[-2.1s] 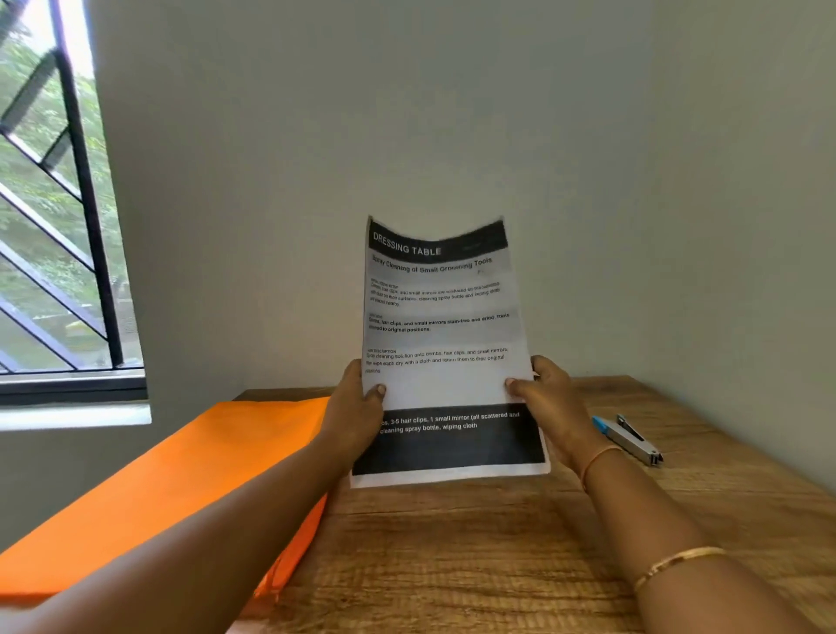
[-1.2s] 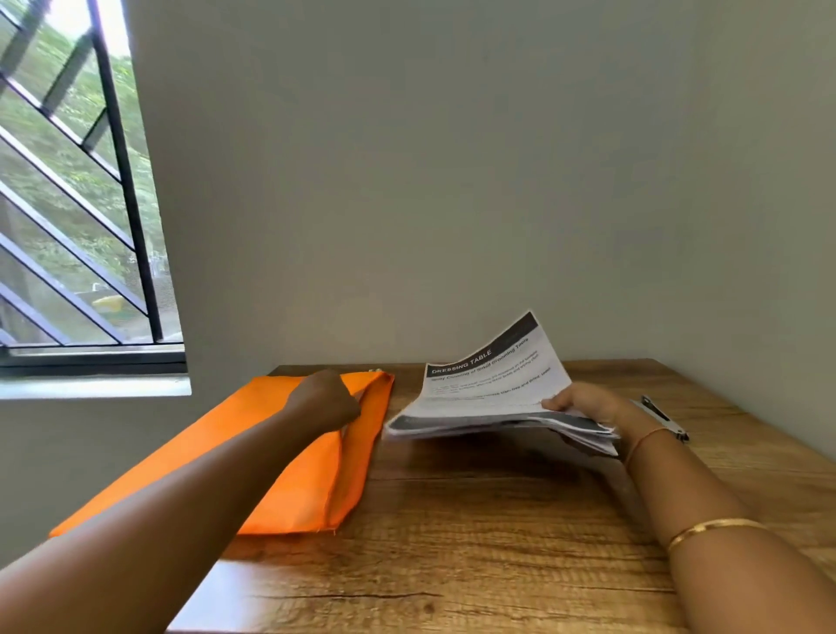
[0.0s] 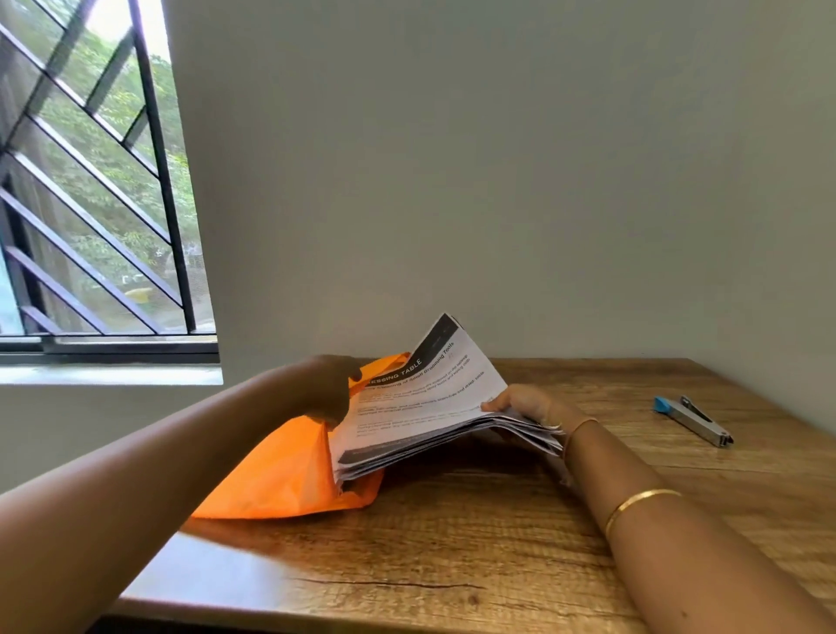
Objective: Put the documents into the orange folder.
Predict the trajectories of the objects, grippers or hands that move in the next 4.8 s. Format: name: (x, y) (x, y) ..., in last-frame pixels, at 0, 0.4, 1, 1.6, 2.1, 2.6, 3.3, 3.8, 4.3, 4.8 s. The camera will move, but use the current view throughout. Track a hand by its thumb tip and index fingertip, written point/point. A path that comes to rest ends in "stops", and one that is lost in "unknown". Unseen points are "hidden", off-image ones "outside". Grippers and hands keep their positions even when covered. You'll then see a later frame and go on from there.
stack of printed documents: (428, 403) (423, 403) (412, 415) (390, 431) hidden hidden hidden hidden hidden hidden
orange zip folder: hidden hidden (286, 461) (268, 425) (311, 442) (297, 445) (324, 447) (388, 435) (431, 433) (428, 430)
right hand: (484, 415)/(475, 416) (486, 420)/(477, 424) (455, 407)/(450, 402) (376, 404)/(371, 413) (389, 408)/(385, 407) (339, 411)/(342, 416) (391, 402)/(393, 402) (534, 375)/(522, 380) (561, 388)/(545, 380) (565, 394)/(564, 389)

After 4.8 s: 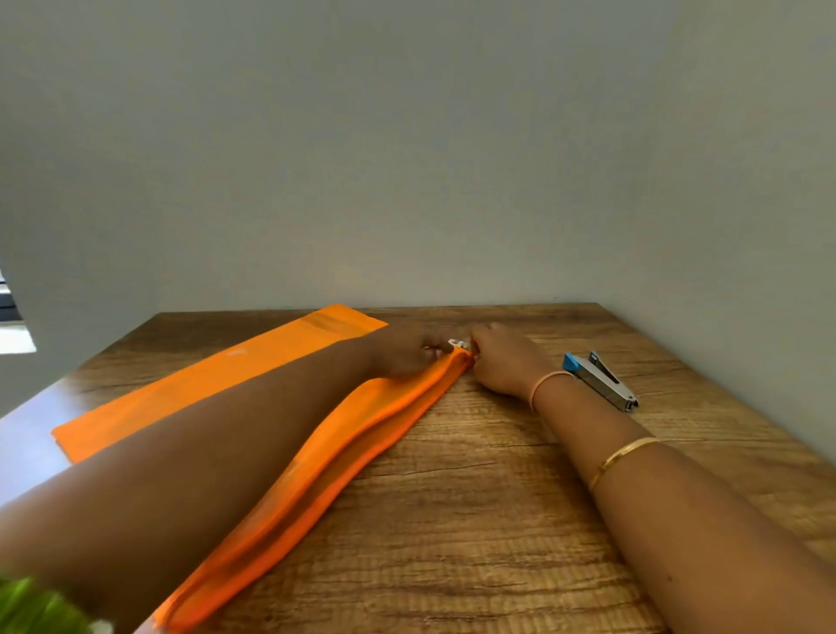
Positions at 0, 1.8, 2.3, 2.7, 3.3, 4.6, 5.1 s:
orange zip folder: (294, 425) (367, 432) (366, 428) (359, 426) (345, 426) (352, 425) (365, 417)
left hand: (439, 349)/(453, 344) (444, 351)/(435, 338) (450, 372)/(442, 348) (467, 384)/(467, 357) (485, 437)/(468, 393) (228, 389)/(226, 414) (273, 440)/(254, 396)
right hand: (472, 356)/(472, 349) (471, 362)/(467, 364) (481, 407)/(485, 413) (503, 448)/(508, 456) (543, 550)/(564, 578) (460, 402)/(468, 399) (473, 393)/(481, 388)

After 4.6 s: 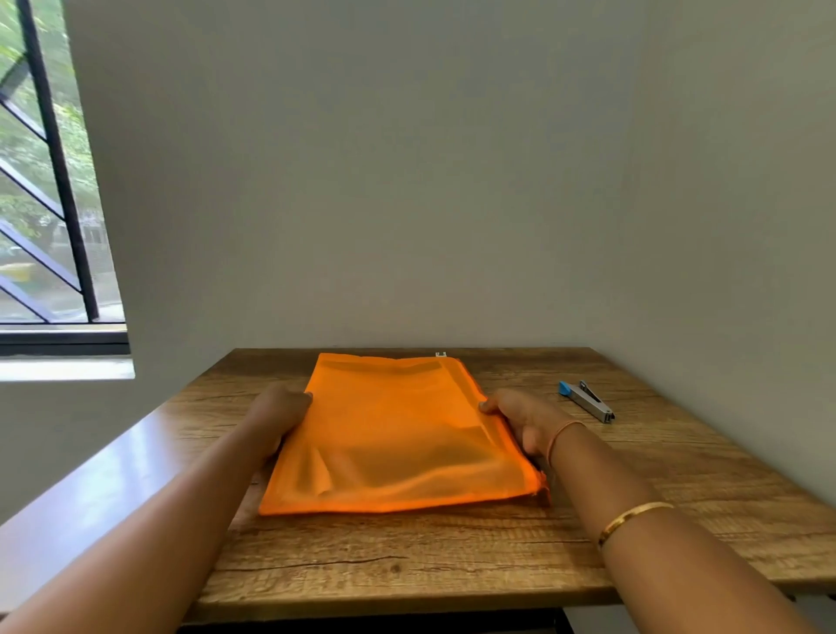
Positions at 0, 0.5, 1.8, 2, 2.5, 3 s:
orange zip folder: (396, 427) (405, 422) (414, 424) stops
silver and blue stapler: (587, 400) (587, 400) (587, 400) (587, 400) (583, 400) (527, 406)
left hand: (308, 396)/(306, 414) (345, 429)/(324, 403) (392, 424)/(378, 407) (387, 423)/(375, 406) (412, 403)/(403, 390) (408, 406)/(397, 394)
right hand: (478, 406)/(483, 409) (487, 403)/(493, 403) (456, 419)/(465, 412) (466, 411)/(473, 398) (564, 400)/(576, 389) (504, 405)/(518, 400)

